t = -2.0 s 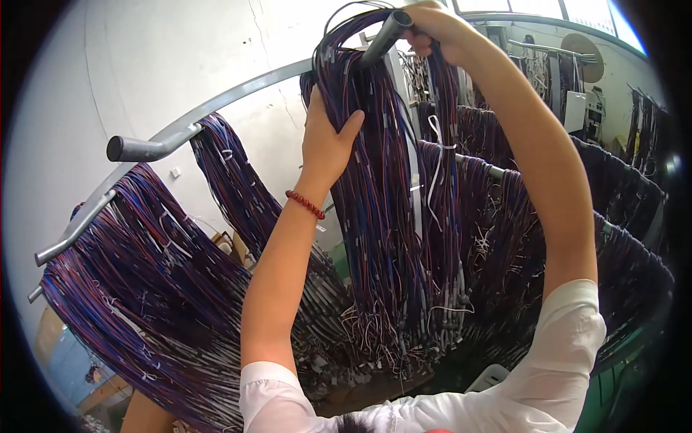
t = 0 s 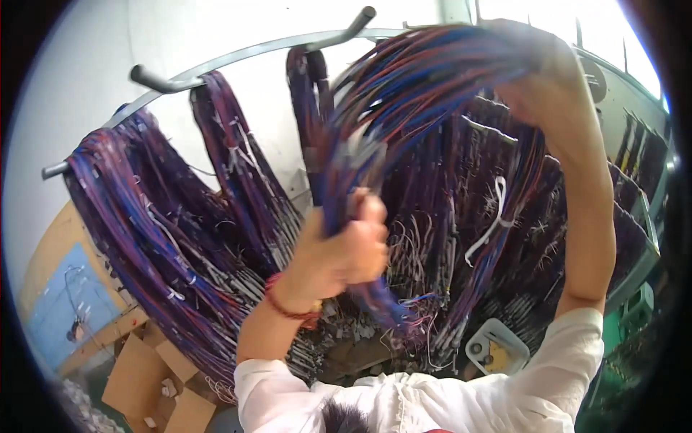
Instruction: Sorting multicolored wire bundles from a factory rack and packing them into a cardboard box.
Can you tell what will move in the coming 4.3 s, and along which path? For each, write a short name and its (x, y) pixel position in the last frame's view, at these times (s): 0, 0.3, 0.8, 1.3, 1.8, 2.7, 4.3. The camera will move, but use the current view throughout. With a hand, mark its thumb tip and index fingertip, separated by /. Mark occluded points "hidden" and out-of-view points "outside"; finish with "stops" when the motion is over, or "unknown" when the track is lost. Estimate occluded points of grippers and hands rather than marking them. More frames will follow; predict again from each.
blue, red and purple wire bundle: (454, 65) (193, 30) (247, 169) (282, 242) (272, 261) (251, 243) (223, 288)
left hand: (364, 233)/(371, 237) (82, 148)/(101, 138) (201, 161)/(206, 161) (235, 273)/(242, 289) (292, 338)/(290, 353) (228, 356)/(229, 370) (305, 348)/(303, 336)
right hand: (508, 50)/(501, 36) (217, 64)/(251, 71) (201, 155)/(203, 156) (325, 307)/(322, 302) (375, 338)/(374, 327) (380, 315)/(375, 307) (344, 363)/(342, 347)

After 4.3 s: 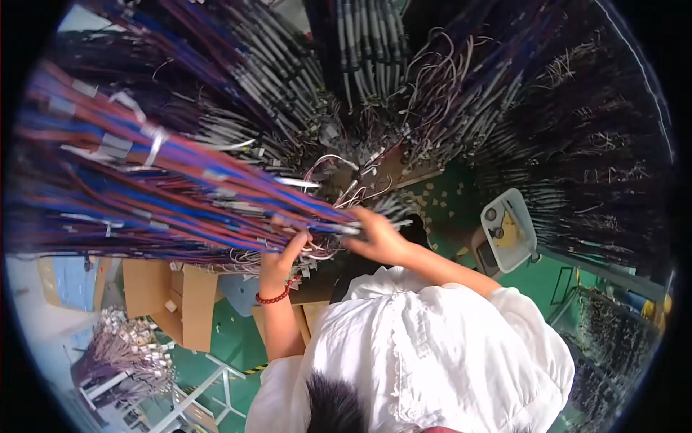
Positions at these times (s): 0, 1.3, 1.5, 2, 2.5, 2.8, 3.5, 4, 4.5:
blue, red and purple wire bundle: (178, 162) (153, 225) (154, 218) (145, 225) (166, 182) (166, 139) (128, 36) (160, 168) (281, 191)
single red and blue wire strand: hidden hidden hidden (405, 88) (527, 111) (545, 121) hidden hidden hidden
left hand: (302, 231)/(298, 211) (285, 254)/(293, 234) (283, 251)/(291, 229) (280, 263)/(287, 255) (279, 213)/(266, 192) (301, 211)/(287, 206) (271, 191)/(267, 192) (220, 164)/(144, 180) (266, 143)/(275, 148)
right hand: (353, 240)/(351, 216) (431, 189)/(429, 188) (426, 197)/(424, 194) (399, 100)/(395, 122) (513, 133)/(505, 145) (519, 157)/(521, 158) (187, 143)/(169, 120) (285, 192)/(285, 175) (368, 214)/(363, 204)

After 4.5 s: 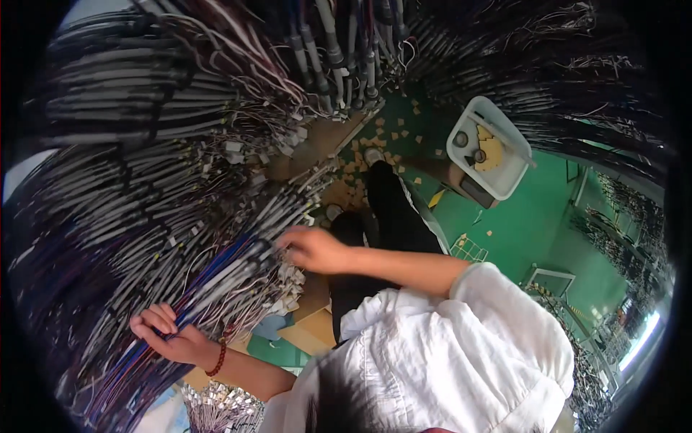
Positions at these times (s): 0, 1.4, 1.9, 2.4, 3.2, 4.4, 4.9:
white tie strip: hidden hidden hidden (314, 181) (423, 210) hidden hidden
left hand: (135, 326)/(144, 319) (200, 266)/(180, 270) unknown
right hand: (292, 257)/(280, 247) (354, 195)/(352, 193) (347, 217)/(347, 218) (318, 168)/(315, 170) (457, 206)/(453, 202) (497, 121)/(501, 118) unknown

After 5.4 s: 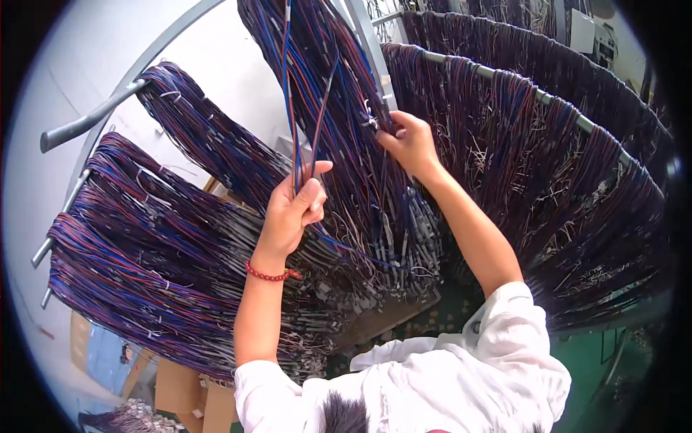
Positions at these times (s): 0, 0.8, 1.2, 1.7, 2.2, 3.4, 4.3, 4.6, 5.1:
blue, red and purple wire bundle: (351, 108) (322, 81) (337, 46) (414, 10) outside (159, 59) (258, 149) (269, 213) (250, 186)
single red and blue wire strand: (290, 108) hidden hidden hidden hidden hidden (245, 138) stops
left hand: (303, 174)/(330, 167) (364, 164)/(371, 169) (415, 176)/(401, 158) (295, 4)/(204, 9) outside (96, 151)/(99, 146) (261, 270)/(265, 274) (294, 286)/(299, 289) (305, 293)/(307, 285)
right hand: (382, 137)/(384, 120) (370, 237)/(373, 192) (348, 63)/(345, 65) outside unknown

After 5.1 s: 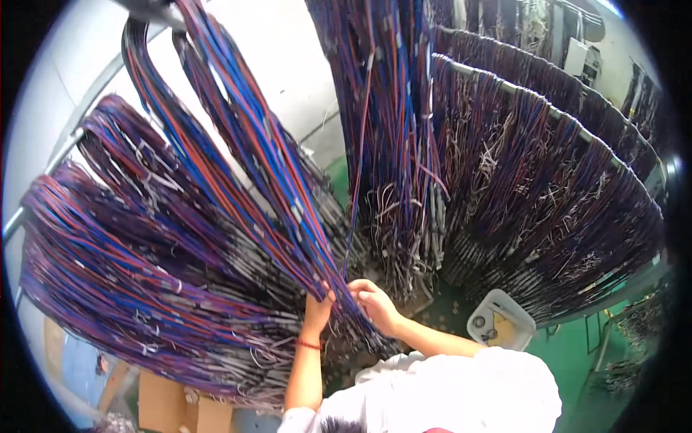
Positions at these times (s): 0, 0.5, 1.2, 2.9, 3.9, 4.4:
blue, red and purple wire bundle: (276, 173) (261, 162) (244, 152) (111, 146) (301, 98) (305, 149)
single red and blue wire strand: (359, 152) (368, 120) (378, 98) outside hidden hidden
left hand: (334, 290)/(332, 282) (344, 289)/(347, 286) (325, 278)/(333, 273) unknown
right hand: (357, 298)/(348, 284) (352, 225)/(344, 198) unknown

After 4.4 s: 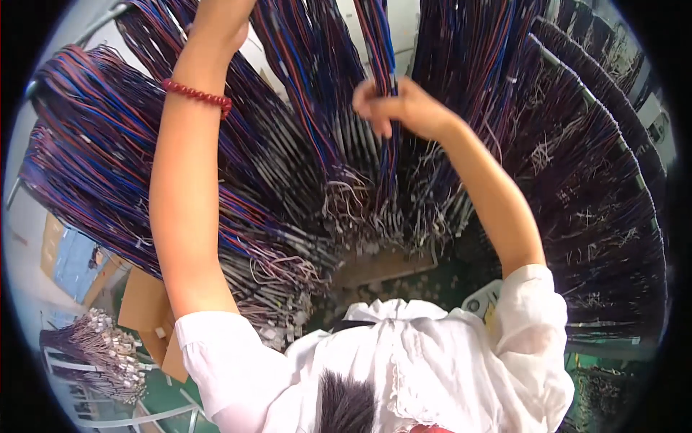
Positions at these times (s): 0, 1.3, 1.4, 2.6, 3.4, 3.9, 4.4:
blue, red and purple wire bundle: (381, 60) (419, 242) (429, 238) (351, 222) (390, 191) (375, 189) (376, 192)
white tie strip: hidden hidden hidden hidden hidden (405, 229) (387, 211)
left hand: outside (332, 241)/(336, 233) (317, 251)/(323, 252) (368, 237)/(374, 229) (403, 230)/(409, 235) (378, 228)/(389, 216) (360, 212)/(370, 206)
right hand: (367, 114)/(359, 111) (405, 260)/(410, 254) (413, 260)/(416, 253) (485, 316)/(487, 314) (407, 229)/(407, 221) (414, 240)/(416, 235) (409, 222)/(409, 212)

